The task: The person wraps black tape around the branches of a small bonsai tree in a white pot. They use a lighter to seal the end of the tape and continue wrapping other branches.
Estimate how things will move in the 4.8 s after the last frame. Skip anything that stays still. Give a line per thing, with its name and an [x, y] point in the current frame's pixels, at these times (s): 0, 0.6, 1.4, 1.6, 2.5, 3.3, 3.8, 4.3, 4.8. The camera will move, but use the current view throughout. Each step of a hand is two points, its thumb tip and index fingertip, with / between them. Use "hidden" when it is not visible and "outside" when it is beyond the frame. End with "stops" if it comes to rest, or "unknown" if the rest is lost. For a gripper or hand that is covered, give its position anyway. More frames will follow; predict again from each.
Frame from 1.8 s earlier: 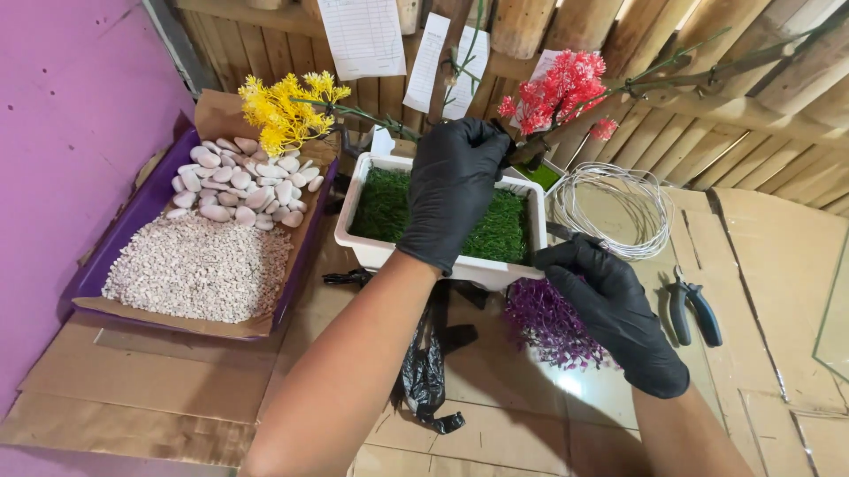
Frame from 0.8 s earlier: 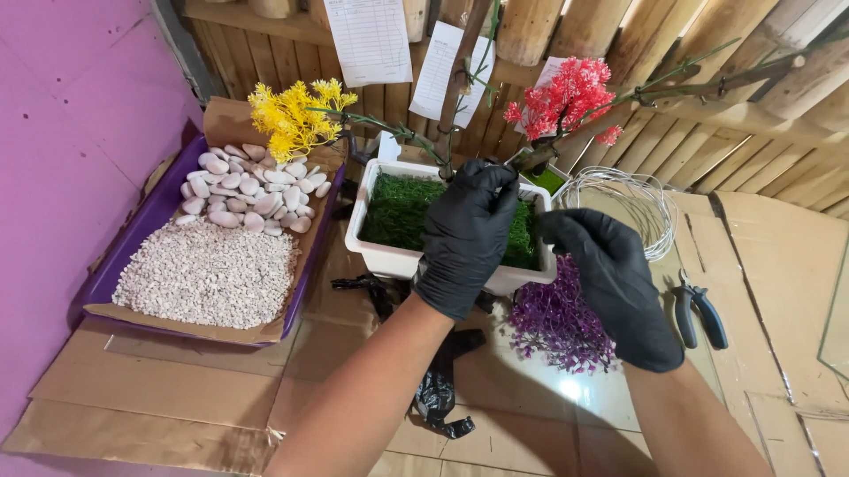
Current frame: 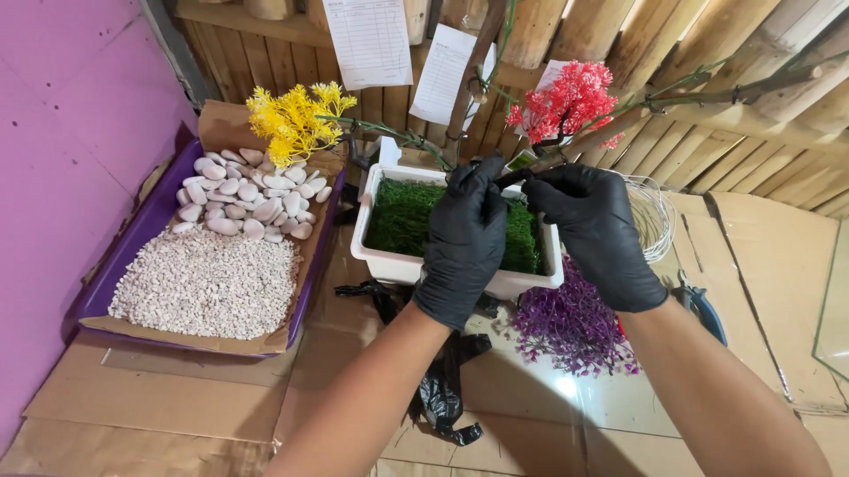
black plastic tape strip: [512, 178] [535, 174] [535, 167] [538, 167] [541, 162] [534, 167] [541, 169] [541, 167] [544, 174]
left hand: [497, 185]/[497, 154] [516, 169]/[524, 156] [538, 174]/[530, 151] [540, 175]/[530, 147] [541, 176]/[535, 157] [544, 172]/[537, 152] [543, 177]/[535, 160] [550, 177]/[537, 159] [538, 174]/[530, 156]
right hand: [517, 182]/[524, 178] [542, 192]/[546, 182] [545, 162]/[552, 152] [542, 160]/[550, 145] [644, 174]/[647, 153] [548, 175]/[546, 142] [544, 163]/[542, 153] [549, 160]/[547, 146] [568, 202]/[561, 179]

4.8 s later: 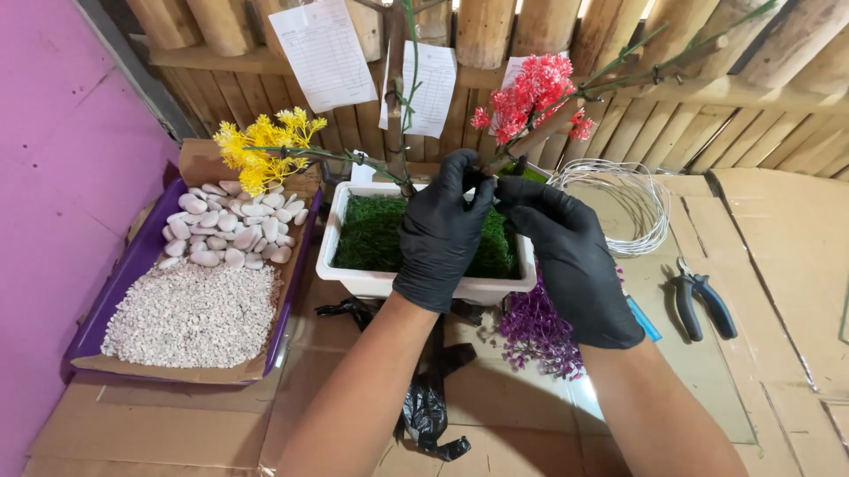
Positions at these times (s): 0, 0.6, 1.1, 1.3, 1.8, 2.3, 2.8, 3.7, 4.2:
black plastic tape strip: [486, 179] [474, 172] [472, 171] [473, 172] [471, 172] [469, 169] [472, 167] [478, 161] [471, 168]
left hand: [485, 179]/[473, 162] [482, 174]/[465, 145] [478, 177]/[447, 131] [471, 184]/[451, 138] [459, 154]/[460, 131] [470, 152]/[462, 145] [471, 174]/[466, 145] [457, 175]/[480, 162] [477, 178]/[485, 161]
right hand: [507, 207]/[500, 183] [491, 219]/[490, 176] [483, 197]/[481, 165] [488, 189]/[482, 178] [472, 174]/[473, 166] [457, 168]/[468, 151] [471, 178]/[480, 158] [487, 184]/[494, 164] [619, 222]/[627, 184]

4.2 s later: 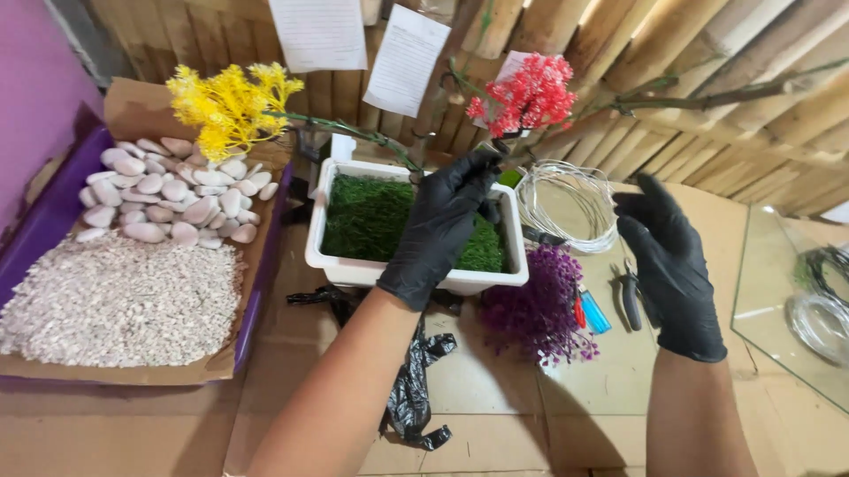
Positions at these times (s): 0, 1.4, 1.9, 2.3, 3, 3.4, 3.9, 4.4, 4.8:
blue lighter: hidden [486, 207] [501, 137] [520, 139] [528, 139] [536, 148] [513, 185] [505, 183] [493, 176]
left hand: [497, 173]/[504, 157] [478, 181]/[497, 166] [466, 184]/[479, 162] [469, 180]/[486, 162] [475, 182]/[489, 161] [475, 180]/[492, 156] [471, 179]/[486, 155] [474, 177]/[492, 159] [477, 179]/[490, 161]
right hand: [623, 228]/[631, 193] [483, 194]/[504, 184] [510, 152]/[518, 104] [511, 154]/[525, 110] [531, 152]/[522, 101] [518, 159]/[543, 127] [495, 179]/[528, 169] [490, 180]/[525, 167] [487, 186]/[521, 175]

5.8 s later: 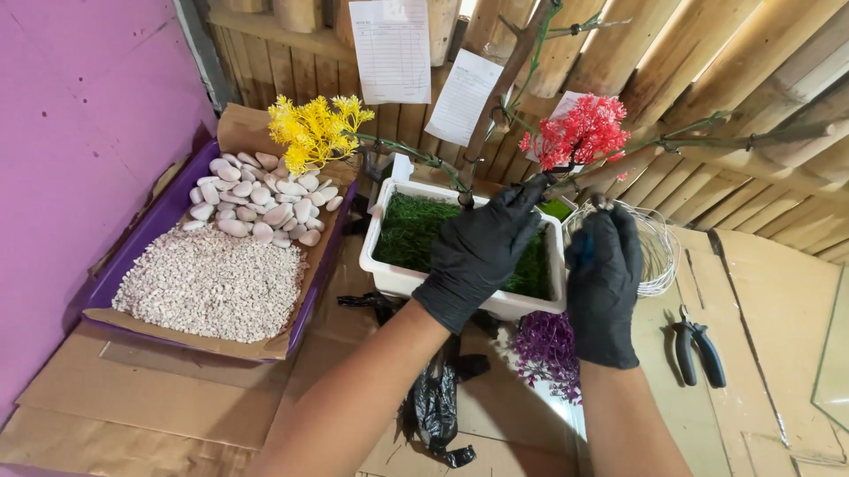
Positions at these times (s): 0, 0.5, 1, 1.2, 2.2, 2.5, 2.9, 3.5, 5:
blue lighter: [589, 238] [575, 234] [663, 333] [637, 351] [671, 360] stops
black plastic tape strip: [536, 187] [537, 191] [521, 207] stops
black plastic tape strip: hidden hidden hidden hidden [467, 366] [573, 310] [553, 325] [616, 350] [620, 313]
left hand: [537, 213]/[539, 178] [543, 203]/[543, 162] [446, 304]/[447, 303] [428, 311]/[440, 279] [404, 243]/[431, 223] [403, 247]/[405, 222] [516, 325]/[522, 322] [542, 348]/[544, 268] [453, 237]/[455, 225]
right hand: [600, 221]/[600, 218] [588, 214]/[580, 207] [659, 334]/[660, 324] [645, 334]/[657, 326] [485, 363]/[476, 350] [615, 339]/[610, 295] [576, 338]/[559, 340] [612, 338]/[603, 348] [611, 287]/[592, 273]

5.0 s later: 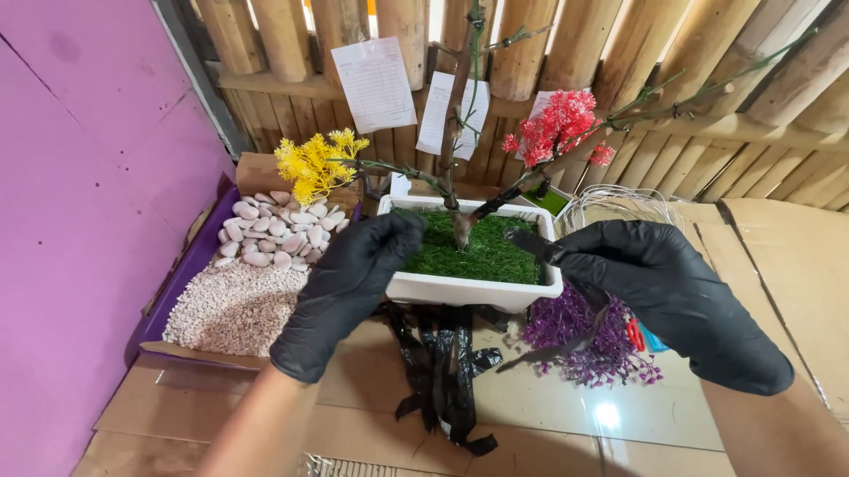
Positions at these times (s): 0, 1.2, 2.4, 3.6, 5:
black plastic tape strip: [581, 285] [528, 200] [529, 203] [540, 206] [527, 178]
left hand: [421, 238]/[426, 228] [520, 158]/[511, 158] [517, 152]/[507, 173] [525, 171]/[527, 172] [512, 168]/[516, 188]
right hand: [569, 262]/[553, 253] [533, 231]/[535, 225] [540, 234]/[537, 235] [561, 233]/[556, 228] [540, 159]/[528, 151]

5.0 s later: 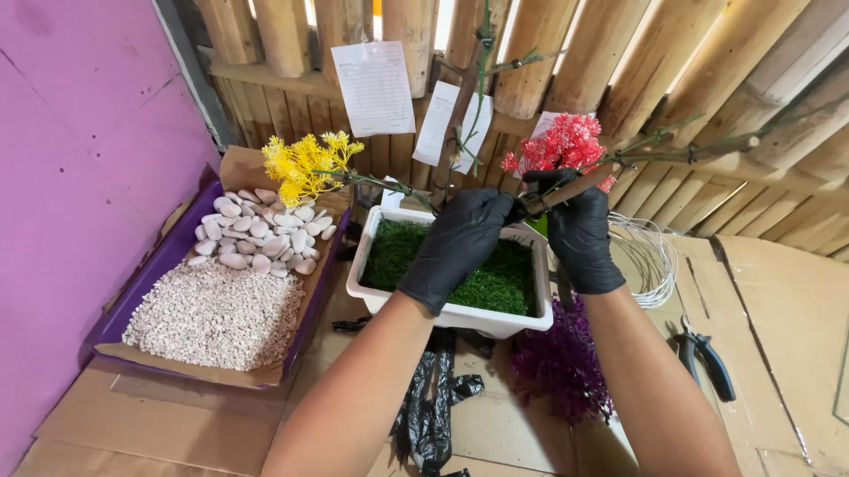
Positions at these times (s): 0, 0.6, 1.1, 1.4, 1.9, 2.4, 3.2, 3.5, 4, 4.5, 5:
black plastic tape strip: [528, 204] [515, 195] [511, 176] [510, 184] [523, 200] [520, 208] [522, 206] [519, 211] [525, 218] [522, 218] [556, 250]
left hand: [514, 193]/[516, 214] [516, 193]/[501, 225] [515, 190]/[526, 193] [514, 189]/[523, 189] [521, 190]/[521, 194] [522, 182]/[524, 185] [532, 212]/[520, 189] [525, 236]/[514, 215] [540, 244]/[512, 209] [484, 221]/[486, 185] [532, 208]/[541, 201]
right hand: [543, 184]/[531, 175] [512, 168]/[506, 156] [504, 155]/[505, 136] [494, 150]/[491, 144] [551, 236]/[578, 214] [507, 211]/[524, 206] [516, 208]/[531, 209] [518, 208]/[535, 206] [530, 205]/[524, 215] [523, 229]/[524, 227] [592, 274]/[590, 270]

